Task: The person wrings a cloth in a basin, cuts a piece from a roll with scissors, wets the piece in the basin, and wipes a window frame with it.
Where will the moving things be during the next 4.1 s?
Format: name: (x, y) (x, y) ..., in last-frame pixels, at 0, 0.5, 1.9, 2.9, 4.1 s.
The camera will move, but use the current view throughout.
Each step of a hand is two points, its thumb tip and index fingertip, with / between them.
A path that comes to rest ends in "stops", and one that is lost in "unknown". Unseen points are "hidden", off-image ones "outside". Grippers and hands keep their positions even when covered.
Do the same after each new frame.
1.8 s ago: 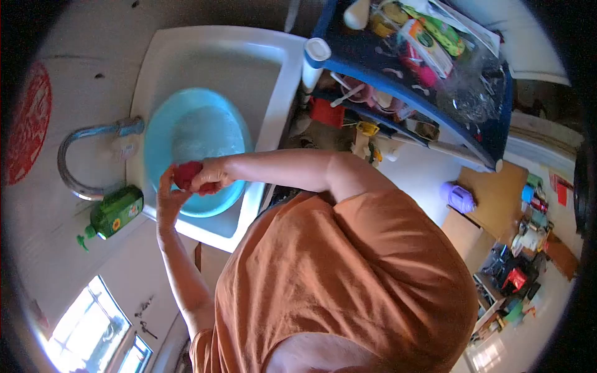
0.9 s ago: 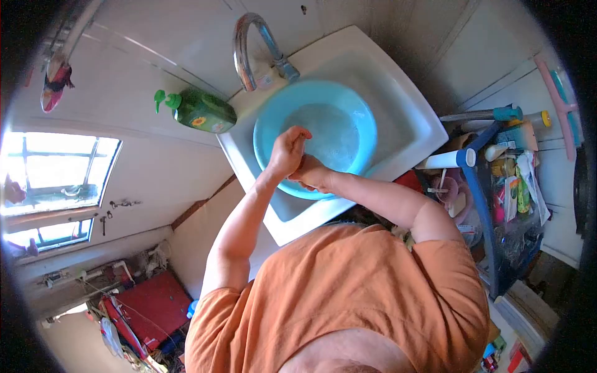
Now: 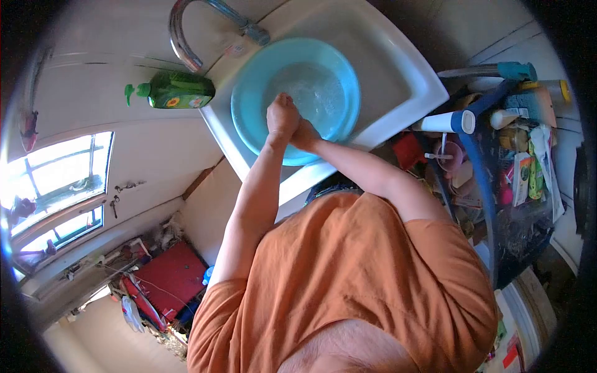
red cloth: hidden hidden (394, 303) (449, 353) hidden
left hand: (288, 100)/(289, 100) (283, 102)/(280, 100) (398, 346)/(405, 347) (498, 291)/(500, 285) (548, 178)/(547, 176)
right hand: (279, 136)/(278, 123) (272, 138)/(277, 129) (387, 352)/(391, 346) (421, 322)/(415, 325) (538, 256)/(536, 257)

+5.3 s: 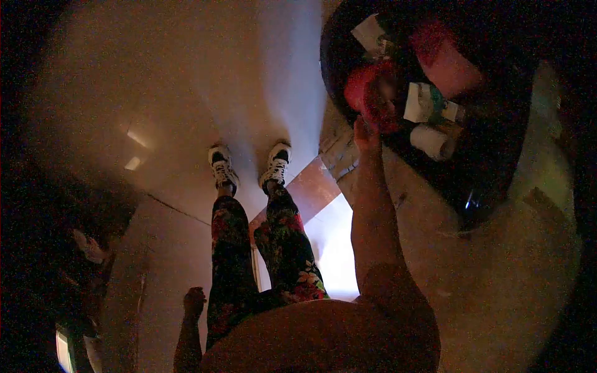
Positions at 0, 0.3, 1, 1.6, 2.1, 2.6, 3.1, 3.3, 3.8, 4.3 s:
red waste bin with liner: (375, 95) (344, 99) (275, 181) (297, 259) (290, 274) (273, 190) (271, 30) outside outside (332, 55)
left hand: (198, 290)/(202, 289) (202, 281)/(204, 279) (137, 134)/(139, 132) (161, 92)/(176, 79) (178, 203)/(200, 172) (124, 138)/(130, 121) (97, 76)/(97, 74) (84, 100)/(83, 99) (85, 96)/(84, 98) (80, 117)/(79, 117)
right hand: (372, 121)/(368, 117) (345, 126)/(342, 124) (272, 198)/(272, 184) (263, 245)/(269, 228) (259, 254)/(266, 239) (259, 203)/(259, 195) (251, 110)/(254, 105) (274, 65)/(274, 62) (332, 3)/(328, 2) (246, 54)/(259, 56)

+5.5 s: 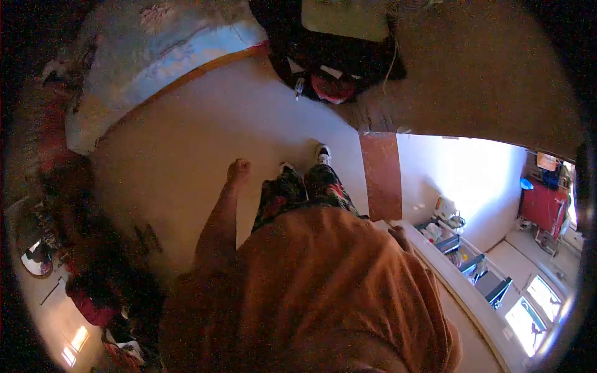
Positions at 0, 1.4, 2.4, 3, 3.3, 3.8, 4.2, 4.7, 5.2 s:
white paper towel roll: hidden (352, 77) (476, 206) (506, 227) (514, 235) (508, 292) (499, 298) (493, 293) (486, 296)
left hand: (250, 162)/(252, 162) (261, 189)/(264, 195) (468, 199)/(472, 193) (511, 209)/(518, 198) (518, 231)/(520, 229) (522, 287)/(520, 289) (514, 299)/(512, 299) (514, 288)/(509, 290) (512, 285)/(509, 287)
right hand: (388, 224)/(388, 224) (363, 75)/(368, 71) (477, 229)/(477, 214) (506, 243)/(505, 239) (517, 248)/(517, 248) (510, 301)/(508, 303) (505, 306)/(502, 308) (496, 308)/(492, 310) (499, 306)/(498, 307)

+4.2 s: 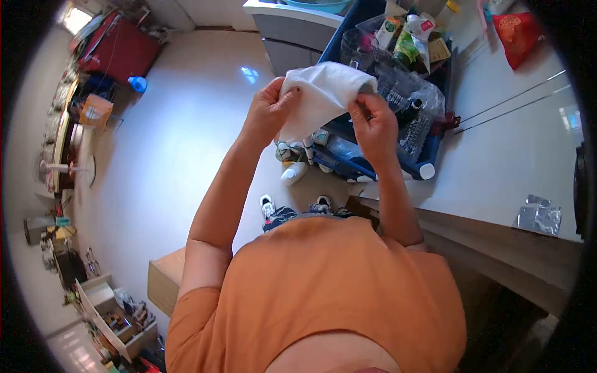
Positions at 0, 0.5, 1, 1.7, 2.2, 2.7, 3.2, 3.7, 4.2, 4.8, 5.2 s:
white paper towel roll: (326, 95) (332, 108) (342, 103) (342, 103) (342, 103) (342, 103) (342, 103) (340, 99) (338, 102) stops
black-handled scissors: (411, 109) (411, 109) (399, 129) (384, 146) (316, 144) (336, 160) (346, 166) (337, 174) (320, 151) (316, 151) (321, 150)
left hand: (298, 90)/(302, 86) (277, 103)/(287, 98) (268, 95)/(273, 84) (296, 96)/(309, 90) (276, 146)/(324, 138) (315, 182)/(321, 158) (296, 148)/(285, 118) (291, 130)/(294, 119) (282, 134)/(289, 127) stops
right hand: (350, 106)/(355, 99) (369, 112)/(380, 113) (375, 135)/(383, 140) (364, 173)/(370, 174) (313, 171)/(317, 168) (303, 176)/(319, 162) (323, 188)/(328, 170) (320, 184)/(323, 179) (300, 152)/(309, 161) (295, 153)/(304, 159) (304, 152)/(314, 164)

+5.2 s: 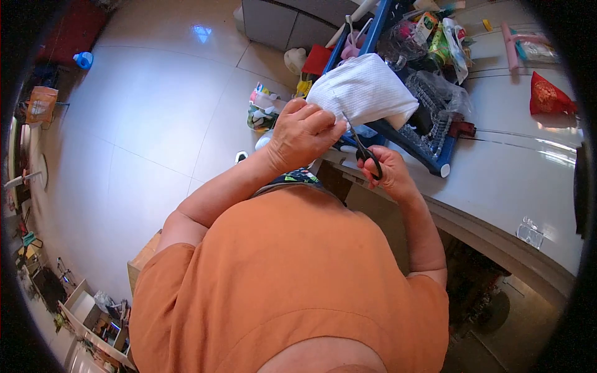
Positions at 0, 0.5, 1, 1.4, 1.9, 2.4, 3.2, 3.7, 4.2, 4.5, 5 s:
white paper towel roll: (366, 90) (366, 93) (365, 96) (362, 98) (363, 96) (363, 96) (369, 100) (367, 99) (370, 101) (370, 100) (380, 100)
black-handled scissors: (360, 146) (357, 144) (351, 142) (348, 141) (353, 145) (352, 140) (351, 145) (346, 141) (341, 140) (340, 137) (345, 134)
left hand: (331, 132)/(346, 128) (329, 138)/(344, 132) (329, 147)/(342, 141) (327, 155)/(338, 150) (323, 112)/(321, 97) (322, 108)/(325, 99) (332, 120)/(330, 113) (328, 123)/(326, 117) (331, 135)/(329, 126) (331, 139)/(331, 129) (334, 146)/(332, 137)
right hand: (368, 162)/(358, 164) (361, 157)/(354, 161) (355, 156)/(349, 159) (349, 154)/(352, 159) (355, 163)/(344, 152) (359, 157)/(342, 148) (347, 166)/(347, 158) (337, 160)/(338, 153) (338, 162)/(331, 151) (341, 155)/(333, 149) (345, 152)/(338, 149)

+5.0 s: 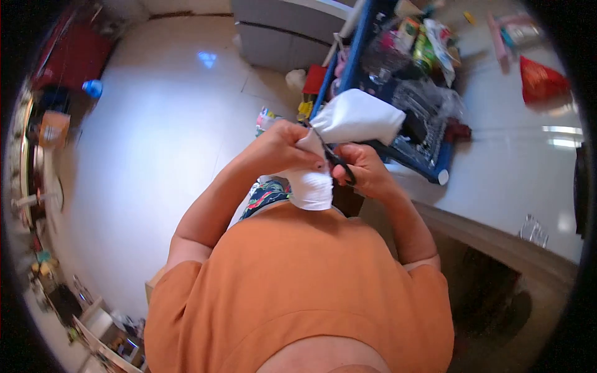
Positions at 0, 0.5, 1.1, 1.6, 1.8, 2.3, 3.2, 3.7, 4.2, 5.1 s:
white paper towel roll: (362, 117) (383, 113) (394, 109) (399, 114) (442, 109) (495, 117) (392, 110) (385, 159) (358, 172) hidden
black-handled scissors: (331, 155) (426, 150) (438, 177) (422, 180) (414, 184) (414, 202) (390, 209) (383, 217) (393, 231) (400, 132)
white paper towel piece: (309, 182) (341, 149) (345, 106) (349, 124) (396, 129) (439, 104) (348, 130) (327, 187) (305, 187) (289, 187)
left hand: (321, 168)/(319, 159) (347, 129)/(359, 107) (378, 82)/(373, 73) (374, 113)/(392, 101) (413, 107)/(436, 88) (467, 99)/(493, 87) (374, 115)/(389, 78) (355, 157)/(360, 134) (360, 160)/(362, 146) (292, 185)/(290, 176)
right hand: (330, 172)/(327, 169) (411, 160)/(421, 157) (431, 183)/(434, 179) (419, 193)/(423, 188) (413, 198)/(418, 191) (412, 214)/(421, 206) (385, 219)/(393, 207) (383, 222)/(388, 213) (392, 239)/(397, 231) (406, 147)/(414, 138)

